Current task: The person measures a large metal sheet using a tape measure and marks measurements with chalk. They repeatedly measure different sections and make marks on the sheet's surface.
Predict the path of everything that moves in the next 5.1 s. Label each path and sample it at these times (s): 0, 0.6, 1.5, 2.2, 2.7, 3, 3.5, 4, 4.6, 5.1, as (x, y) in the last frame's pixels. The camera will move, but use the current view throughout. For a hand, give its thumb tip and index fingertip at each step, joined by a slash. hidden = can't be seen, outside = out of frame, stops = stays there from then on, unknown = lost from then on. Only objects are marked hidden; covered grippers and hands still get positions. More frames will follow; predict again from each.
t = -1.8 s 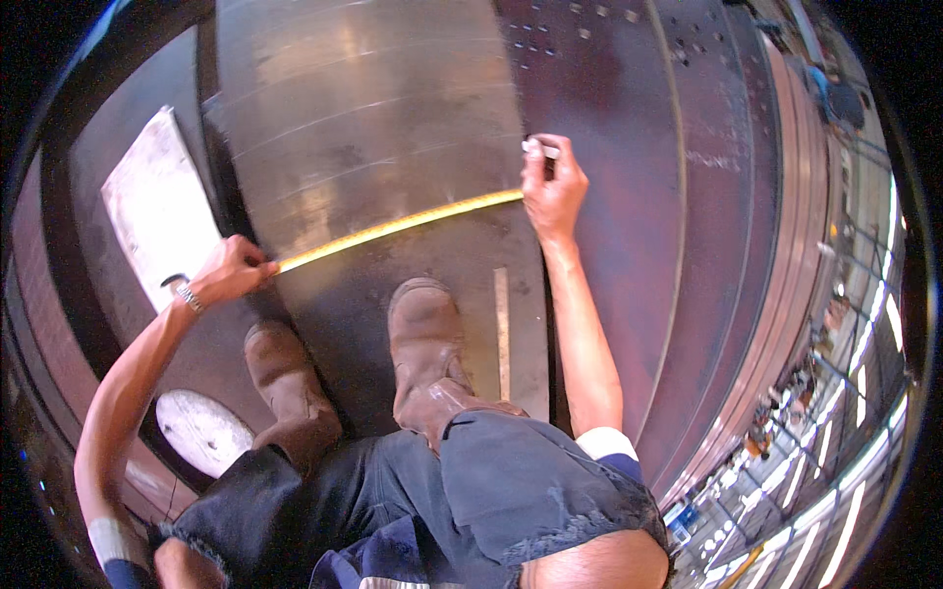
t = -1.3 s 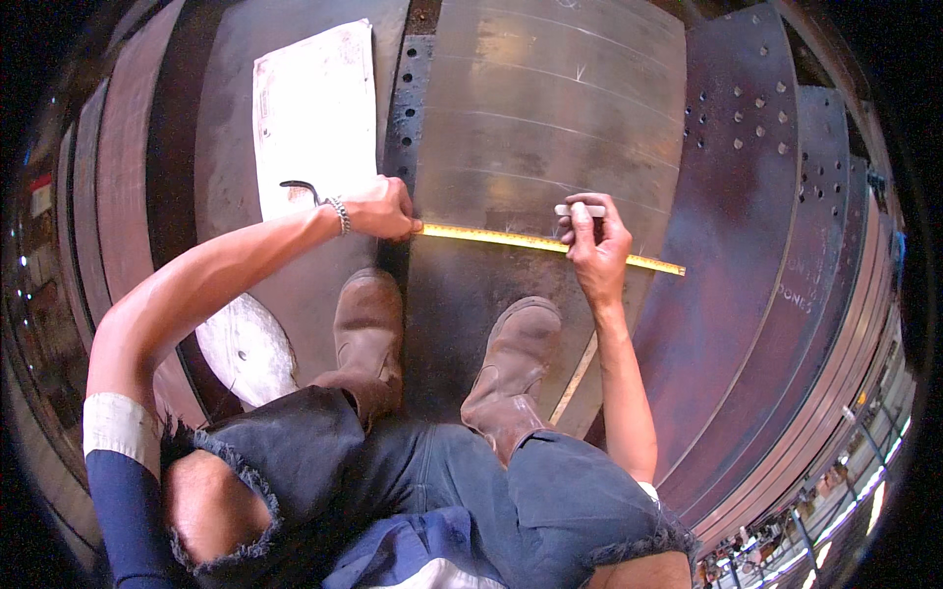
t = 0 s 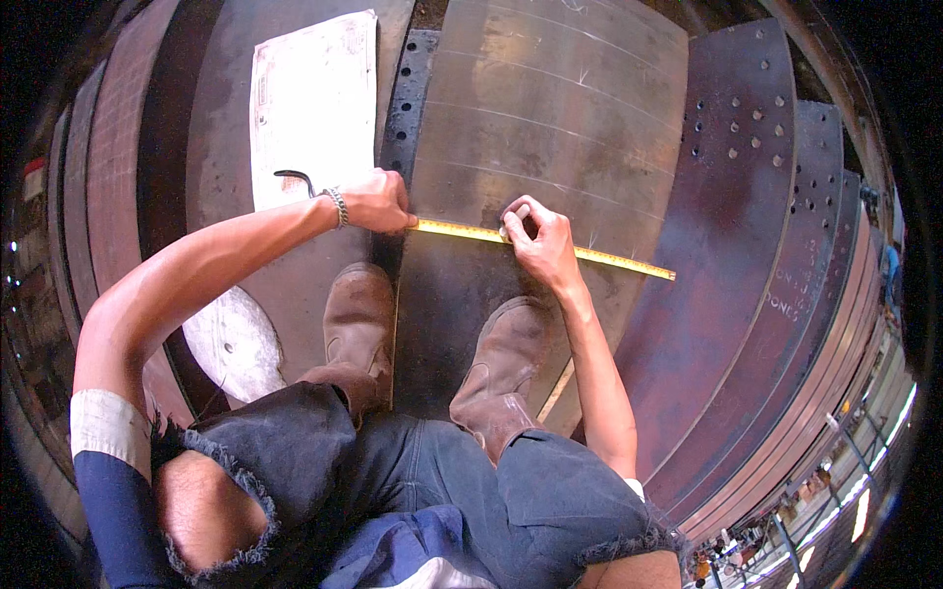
yellow tape measure: (489, 236) (483, 233) (468, 232) (458, 230) (452, 230) (447, 228) (539, 245) stops
white chalk stick: (514, 219) (508, 219) (497, 217) (488, 216) (479, 214) (474, 212) (466, 206) (459, 205) (479, 178) (461, 201)
right hand: (509, 215)/(512, 219) (500, 217)/(503, 221) (488, 218)/(491, 220) (478, 215)/(481, 219) (468, 215)/(472, 216) (463, 214)/(467, 214) (454, 205)/(459, 210) (449, 204)/(454, 209) (466, 177)/(469, 177) (449, 200)/(456, 206)

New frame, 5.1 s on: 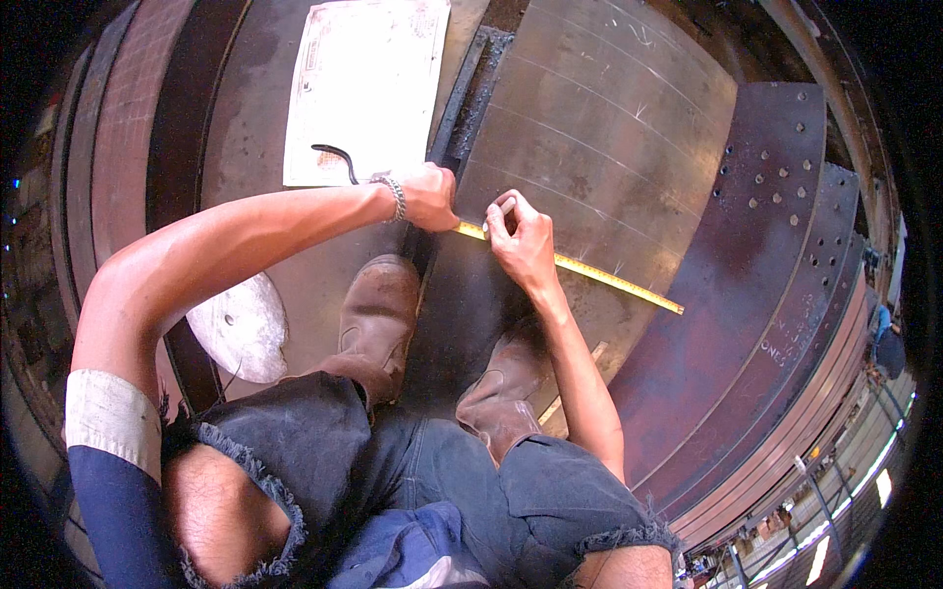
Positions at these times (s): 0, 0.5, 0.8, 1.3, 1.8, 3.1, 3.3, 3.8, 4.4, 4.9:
white chalk stick: (502, 209) (500, 209) (530, 198) (675, 256) (699, 308) hidden hidden hidden hidden hidden
right hand: (491, 207)/(496, 213) (488, 209)/(495, 216) (515, 191)/(523, 187) (679, 249)/(671, 246) (705, 305)/(700, 297) (667, 299)/(661, 300) stops

